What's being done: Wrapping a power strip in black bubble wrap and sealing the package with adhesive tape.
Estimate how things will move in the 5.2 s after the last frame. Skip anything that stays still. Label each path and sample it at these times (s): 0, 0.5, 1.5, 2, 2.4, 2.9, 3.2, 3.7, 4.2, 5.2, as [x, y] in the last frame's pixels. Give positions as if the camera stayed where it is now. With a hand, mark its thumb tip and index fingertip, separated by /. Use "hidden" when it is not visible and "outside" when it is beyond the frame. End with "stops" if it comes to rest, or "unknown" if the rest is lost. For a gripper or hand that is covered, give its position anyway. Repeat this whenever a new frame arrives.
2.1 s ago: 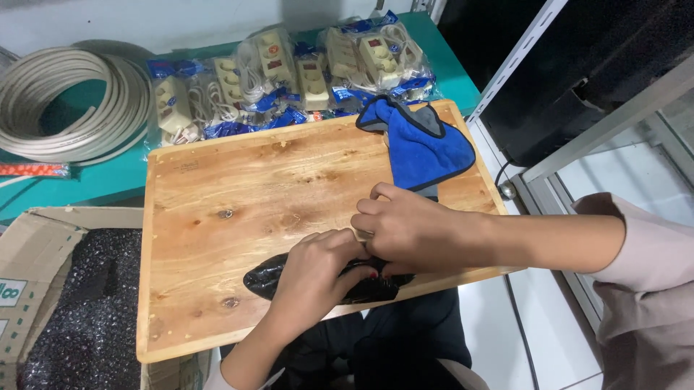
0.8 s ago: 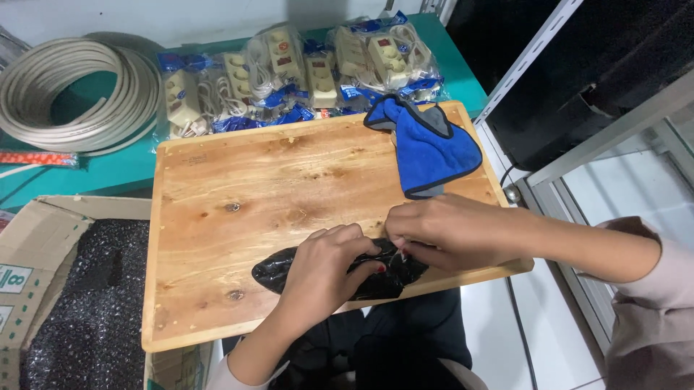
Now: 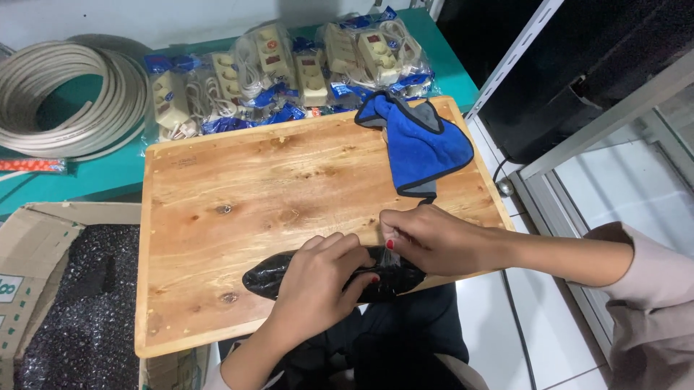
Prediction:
black bubble-wrapped package: [334, 275] [337, 280] [337, 284] [344, 279] [339, 275] [328, 256] [326, 217] [307, 220] stops
left hand: [374, 276]/[365, 269] [386, 297]/[364, 282] [386, 301]/[382, 260] [383, 301]/[372, 255] [306, 306]/[300, 259] [298, 252]/[283, 233] [290, 180]/[268, 184] [179, 41]/[187, 48] outside [157, 6]/[153, 5]
right hand: [388, 238]/[401, 248] [387, 253]/[400, 259] [394, 241]/[384, 225] [393, 300]/[397, 257] [409, 293]/[403, 248] [383, 245]/[372, 212] [359, 186]/[354, 171] [303, 108]/[299, 78] outside outside

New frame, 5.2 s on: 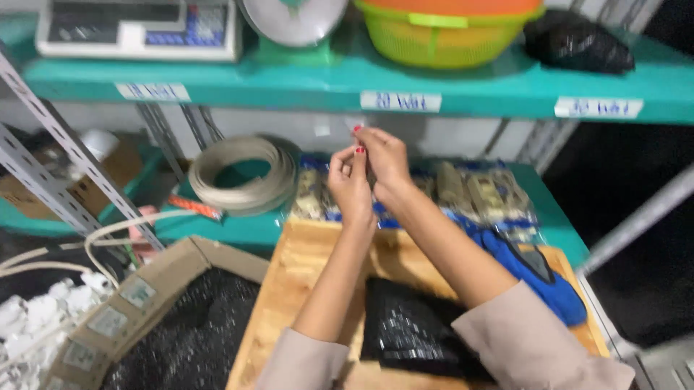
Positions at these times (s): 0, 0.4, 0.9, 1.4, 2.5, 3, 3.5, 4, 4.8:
black bubble-wrapped package: [418, 330] [428, 333] [432, 344] outside outside outside outside outside outside
clear tape piece: [354, 126] [397, 226] [406, 279] [410, 371] hidden hidden hidden hidden hidden
left hand: [361, 148]/[358, 146] [390, 289]/[360, 272] [396, 304]/[383, 285] [393, 383]/[391, 360] [400, 377]/[388, 381] [395, 373]/[386, 378] [391, 368]/[386, 375] [391, 372]/[385, 375] outside
right hand: [356, 121]/[350, 121] [403, 227]/[405, 231] [414, 279]/[411, 280] [426, 368]/[425, 369] outside/[401, 385] outside/[405, 381] outside/[416, 380] outside/[409, 372] outside

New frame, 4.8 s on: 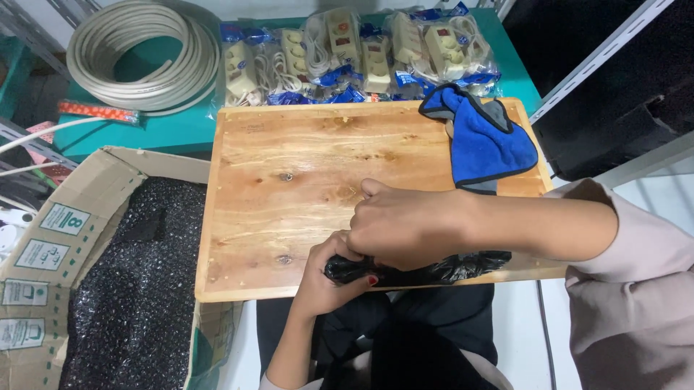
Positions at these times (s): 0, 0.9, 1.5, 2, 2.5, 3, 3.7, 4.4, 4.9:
black bubble-wrapped package: [415, 266] [419, 267] [418, 266] [419, 266] [413, 255] [417, 255] [400, 225] [404, 208] [406, 209]
left hand: [376, 279]/[358, 263] [377, 283]/[355, 277] [372, 285]/[355, 277] [376, 285]/[357, 279] [383, 275]/[372, 240] [386, 286]/[373, 239] [350, 264]/[332, 201] [369, 218]/[362, 189] [374, 185]/[376, 179]
right hand: [384, 257]/[383, 255] [370, 253]/[371, 261] [365, 257]/[367, 257] [366, 260]/[371, 232] [414, 234]/[398, 222] [457, 274]/[458, 221] [469, 217]/[443, 187] [467, 220]/[460, 169] [447, 188]/[439, 188]

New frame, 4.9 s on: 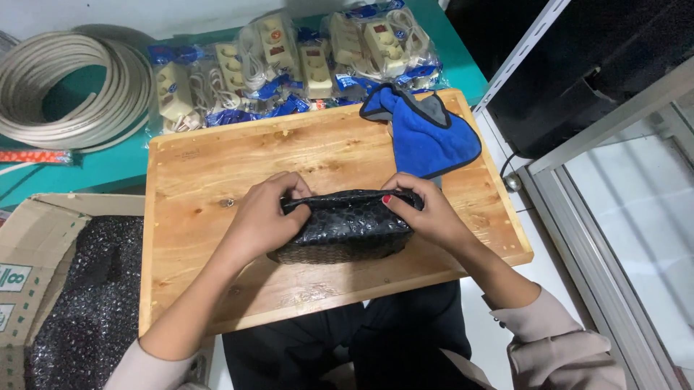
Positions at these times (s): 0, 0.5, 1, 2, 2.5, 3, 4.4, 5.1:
black bubble-wrapped package: [343, 226] [341, 222] [339, 227] [350, 213] [352, 200] [350, 191] [129, 211] [129, 211]
left hand: [306, 207]/[308, 200] [356, 203]/[348, 207] [351, 208]/[348, 209] [373, 252]/[361, 209] [375, 248]/[370, 210] [381, 252]/[377, 221] [199, 42]/[196, 34] outside
right hand: [383, 199]/[375, 200] [390, 198]/[382, 189] [353, 259]/[357, 228] [397, 204]/[376, 205] [395, 248]/[384, 213] [377, 256]/[388, 222] [238, 57]/[234, 24] outside

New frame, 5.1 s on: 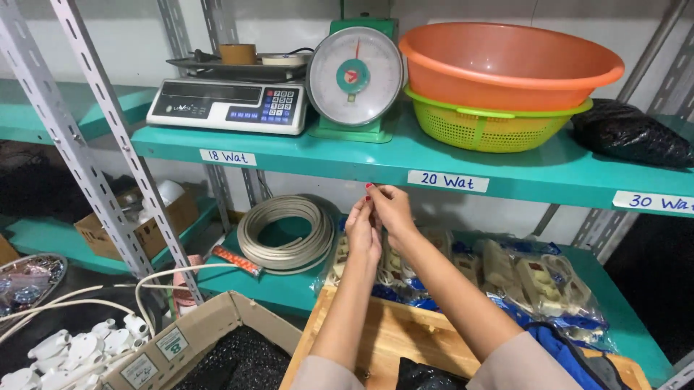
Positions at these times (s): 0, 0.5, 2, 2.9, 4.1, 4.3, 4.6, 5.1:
black bubble-wrapped package: [432, 378] [432, 378] outside outside outside outside outside outside
clear tape piece: [369, 186] [366, 183] outside hidden outside outside stops
left hand: [369, 186]/[365, 181] [384, 183]/[376, 179] [474, 388]/[441, 384] outside outside outside outside outside
right hand: [367, 187]/[365, 190] [366, 185]/[365, 187] outside outside outside outside outside outside

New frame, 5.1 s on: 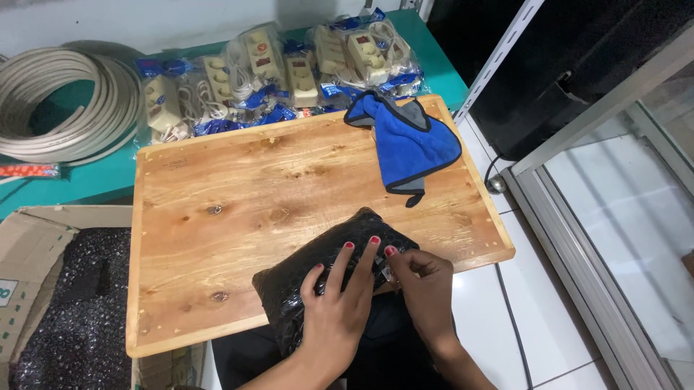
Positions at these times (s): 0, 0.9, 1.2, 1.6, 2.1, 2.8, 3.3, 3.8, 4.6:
black bubble-wrapped package: [331, 277] [332, 279] [335, 278] [337, 271] [338, 266] [326, 251] [325, 227] [328, 213] [319, 209]
left hand: [365, 281]/[374, 272] [360, 280]/[368, 280] [353, 272]/[374, 248] [371, 290]/[380, 229] [374, 294]/[376, 225] [359, 274]/[359, 208] [347, 249]/[354, 210] [340, 222]/[347, 199] [339, 215]/[351, 190]
right hand: [387, 248]/[391, 280] [387, 250]/[390, 275] [390, 271]/[387, 272] [395, 272]/[390, 266] [399, 282]/[412, 252] [377, 247]/[371, 244] [367, 228]/[363, 228] [362, 212]/[357, 212] [372, 217]/[356, 203]

